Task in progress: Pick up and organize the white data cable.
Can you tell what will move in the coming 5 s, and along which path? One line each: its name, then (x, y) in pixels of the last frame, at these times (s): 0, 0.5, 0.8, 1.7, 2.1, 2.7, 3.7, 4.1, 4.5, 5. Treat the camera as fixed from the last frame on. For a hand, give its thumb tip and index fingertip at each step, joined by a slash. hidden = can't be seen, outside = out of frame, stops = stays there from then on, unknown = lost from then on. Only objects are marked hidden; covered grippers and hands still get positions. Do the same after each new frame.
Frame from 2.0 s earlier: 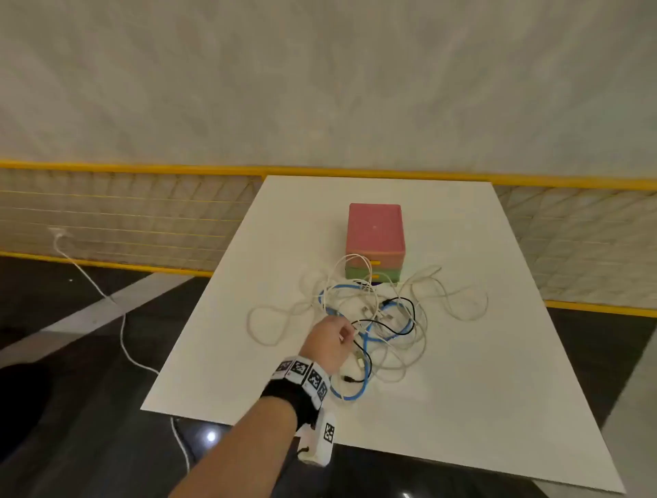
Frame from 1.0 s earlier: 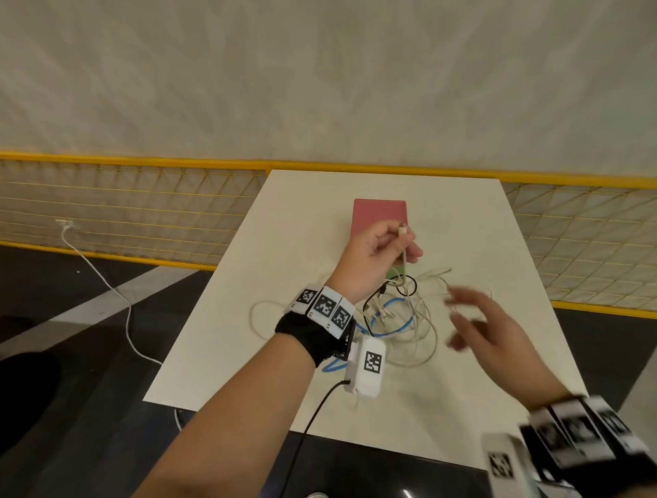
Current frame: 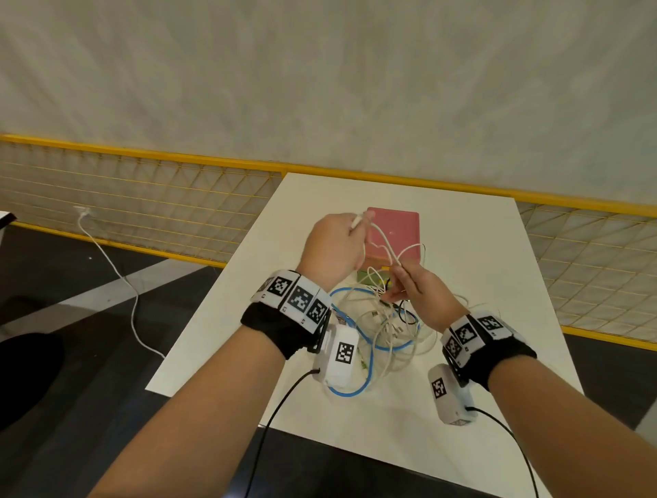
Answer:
white data cable: (382, 236) (378, 262) (376, 227) (374, 213) (293, 233) (364, 219) (216, 285) outside (315, 337) (310, 349)
left hand: (373, 207)/(368, 244) (385, 268)/(383, 261) (345, 204)/(353, 213) (335, 185)/(337, 192) (394, 250)/(387, 236) (342, 185)/(339, 200) (342, 272)/(357, 274) (350, 229)/(368, 244) (318, 227)/(326, 250) (308, 263)/(322, 276)
right hand: (395, 265)/(393, 284) (382, 262)/(376, 274) (395, 265)/(392, 282) (406, 265)/(405, 279) (387, 259)/(384, 272) (404, 268)/(399, 273) (356, 419)/(370, 432) (311, 331)/(303, 314) (318, 363)/(322, 384) (357, 332)/(340, 334)

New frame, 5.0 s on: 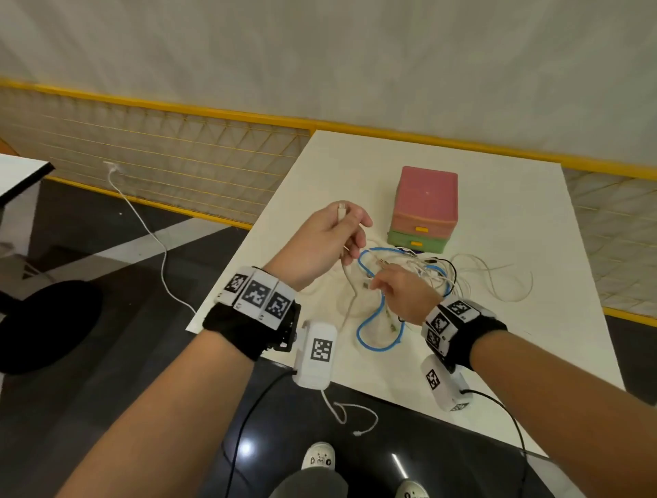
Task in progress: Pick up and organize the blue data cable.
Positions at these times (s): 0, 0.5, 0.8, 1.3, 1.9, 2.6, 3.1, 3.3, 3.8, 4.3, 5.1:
white data cable: (352, 296) (287, 367) (291, 359) (334, 245) (354, 208) (320, 363) (331, 343) (328, 357) (343, 354) (341, 356) (357, 347)
blue data cable: (378, 306) (378, 306) (378, 288) (375, 220) (449, 171) (451, 169) (464, 136) (362, 117) (446, 123) (466, 175) (478, 130)
left hand: (354, 211)/(368, 225) (340, 211)/(353, 219) (336, 209)/(348, 218) (350, 165)/(365, 165) (374, 63)/(372, 111) (391, 144)/(397, 126) (386, 106)/(383, 133) (432, 178)/(430, 159) (396, 125)/(399, 104) (428, 159)/(412, 170) (436, 119)/(431, 137)
right hand: (390, 288)/(373, 289) (393, 253)/(397, 252) (398, 253)/(396, 253) (385, 194)/(395, 182) (428, 244)/(428, 266) (425, 219)/(428, 243) (437, 217)/(439, 238) (428, 198)/(427, 216) (439, 204)/(436, 223) (431, 220)/(445, 185) (410, 210)/(407, 205)

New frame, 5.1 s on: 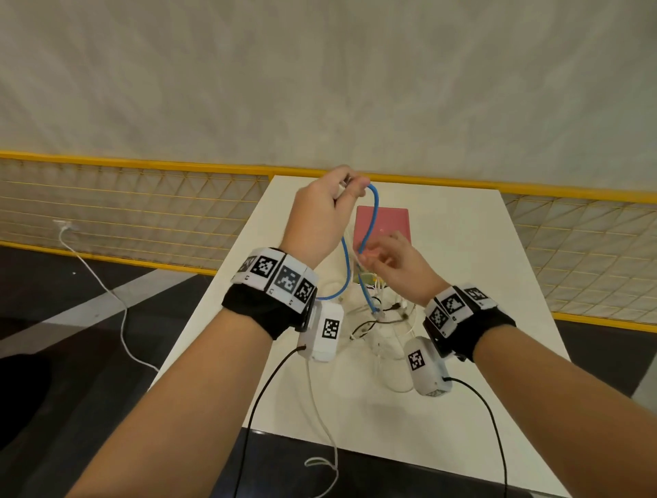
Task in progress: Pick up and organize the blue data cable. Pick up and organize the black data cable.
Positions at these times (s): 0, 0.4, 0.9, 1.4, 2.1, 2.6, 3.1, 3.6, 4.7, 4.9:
white data cable: (316, 409) (297, 391) (296, 419) (297, 494) (268, 355) (311, 459) (301, 432) (292, 409) (297, 414) (281, 413)
blue data cable: (374, 211) (354, 145) (355, 282) (334, 466) (283, 354) (296, 343) (287, 335) (316, 331) (309, 307) (309, 405)
white data cable: hidden hidden hidden hidden (356, 320) (356, 320) (340, 302) (327, 248) (342, 254) (370, 234)
left hand: (366, 175)/(365, 190) (304, 150)/(311, 171) (351, 202)/(349, 226) (330, 227)/(325, 268) (290, 216)/(306, 264) (307, 236)/(307, 270) (297, 238)/(291, 266) (342, 225)/(357, 233) (337, 192)/(344, 189) (372, 225)/(368, 214)
right hand: (360, 254)/(357, 249) (404, 217)/(398, 207) (364, 235)/(360, 228) (340, 328)/(341, 326) (355, 371)/(325, 352) (389, 296)/(376, 295) (365, 299)/(360, 299) (358, 264)/(362, 265) (378, 266)/(379, 283) (377, 228)/(372, 242)

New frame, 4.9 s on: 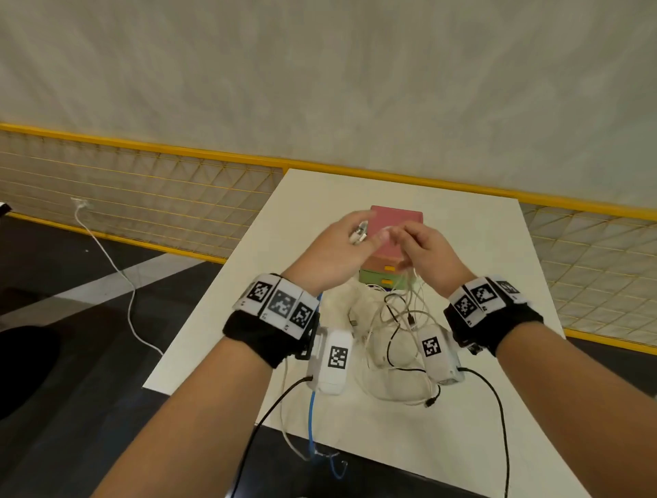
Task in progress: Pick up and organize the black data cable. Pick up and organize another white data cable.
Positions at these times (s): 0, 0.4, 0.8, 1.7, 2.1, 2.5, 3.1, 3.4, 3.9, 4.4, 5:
white data cable: (282, 411) (275, 404) (281, 409) (280, 394) (281, 420) (297, 405) (288, 440) (285, 463) outside (294, 369) hidden
blue data cable: (311, 406) (311, 395) (298, 405) (301, 394) (302, 410) (307, 403) (302, 436) (294, 351) (332, 328) (302, 370) (258, 371)
white data cable: (395, 241) (379, 226) (386, 234) (380, 234) (403, 226) (402, 196) (405, 326) outside hidden outside (231, 459)
left hand: (388, 228)/(384, 215) (341, 183)/(345, 207) (366, 200)/(357, 224) (339, 159)/(334, 184) (397, 224)/(398, 209) (352, 167)/(354, 195) (371, 266)/(383, 264) (333, 265)/(354, 228) (366, 228)/(381, 232) (345, 267)/(352, 281) (289, 273)/(262, 297)
right hand: (392, 230)/(386, 244) (396, 250)/(395, 271) (394, 229)/(390, 250) (419, 280)/(412, 294) (410, 220)/(394, 212) (421, 279)/(415, 286) (381, 278)/(371, 249) (371, 425)/(362, 399) (326, 336)/(319, 357) (363, 315)/(340, 312) (322, 361)/(318, 361)

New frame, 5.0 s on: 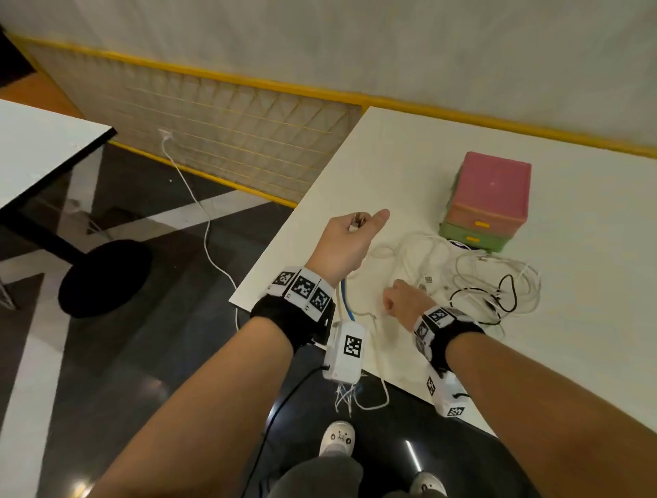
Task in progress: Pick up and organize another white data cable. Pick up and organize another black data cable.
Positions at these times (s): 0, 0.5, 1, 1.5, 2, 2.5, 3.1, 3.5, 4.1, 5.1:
blue data cable: (345, 303) (369, 300) (384, 256) (366, 373) (374, 362) (376, 370) (388, 369) (393, 382) (427, 343) (410, 327)
white data cable: (378, 370) (384, 402) hidden hidden hidden hidden hidden hidden hidden hidden
white data cable: (406, 269) (408, 261) (422, 228) (486, 192) (518, 204) (534, 228) (558, 187) (554, 226) (465, 468) (364, 248)
left hand: (385, 210)/(356, 231) (411, 200)/(417, 210) (387, 116)/(401, 132) (470, 184)/(464, 211) (511, 179)/(493, 196) (547, 217)/(530, 223) (540, 177)/(531, 190) (540, 209)/(533, 226) (532, 240)/(513, 275) (468, 217)/(440, 248)
right hand: (393, 308)/(388, 307) (409, 228)/(401, 241) (445, 261)/(440, 282) (505, 200)/(493, 223) (529, 214)/(519, 240) (539, 225)/(528, 248) (572, 199)/(560, 222) (568, 256)/(551, 245) (475, 324)/(468, 310) (473, 342)/(462, 338)

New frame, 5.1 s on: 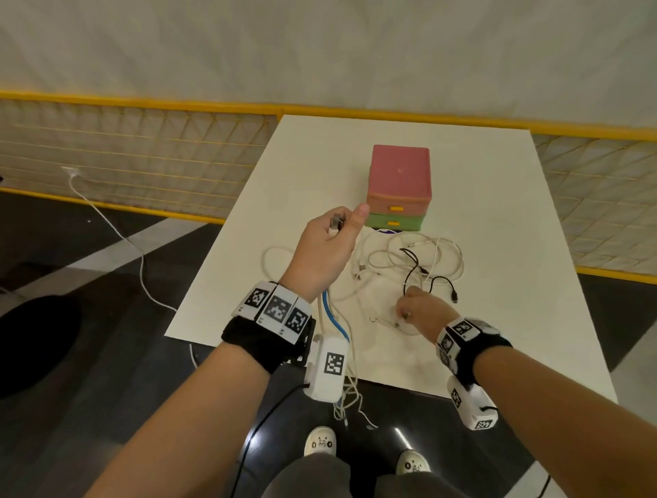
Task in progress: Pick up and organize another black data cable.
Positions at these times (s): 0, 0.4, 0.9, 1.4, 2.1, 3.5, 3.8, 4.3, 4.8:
blue data cable: (332, 316) (339, 313) (362, 294) (336, 362) (309, 365) (320, 378) (321, 370) (318, 361) (300, 368)
white data cable: (411, 313) (390, 253) (386, 246) (393, 204) (409, 203) (394, 195) (388, 196) (368, 196) (381, 221)
left hand: (363, 204)/(344, 237) (384, 218)/(379, 225) (384, 177)/(385, 211) (394, 163)/(392, 155) (390, 156)/(373, 108) (374, 159)/(367, 182) (389, 147)/(389, 168) (362, 124)/(360, 149) (400, 216)/(405, 185)
right hand: (409, 317)/(400, 316) (398, 252)/(393, 260) (398, 262)/(395, 281) (424, 189)/(424, 203) (424, 201)/(420, 218) (427, 244)/(420, 208) (382, 249)/(378, 255) (368, 243)/(366, 246) (390, 222)/(385, 220)

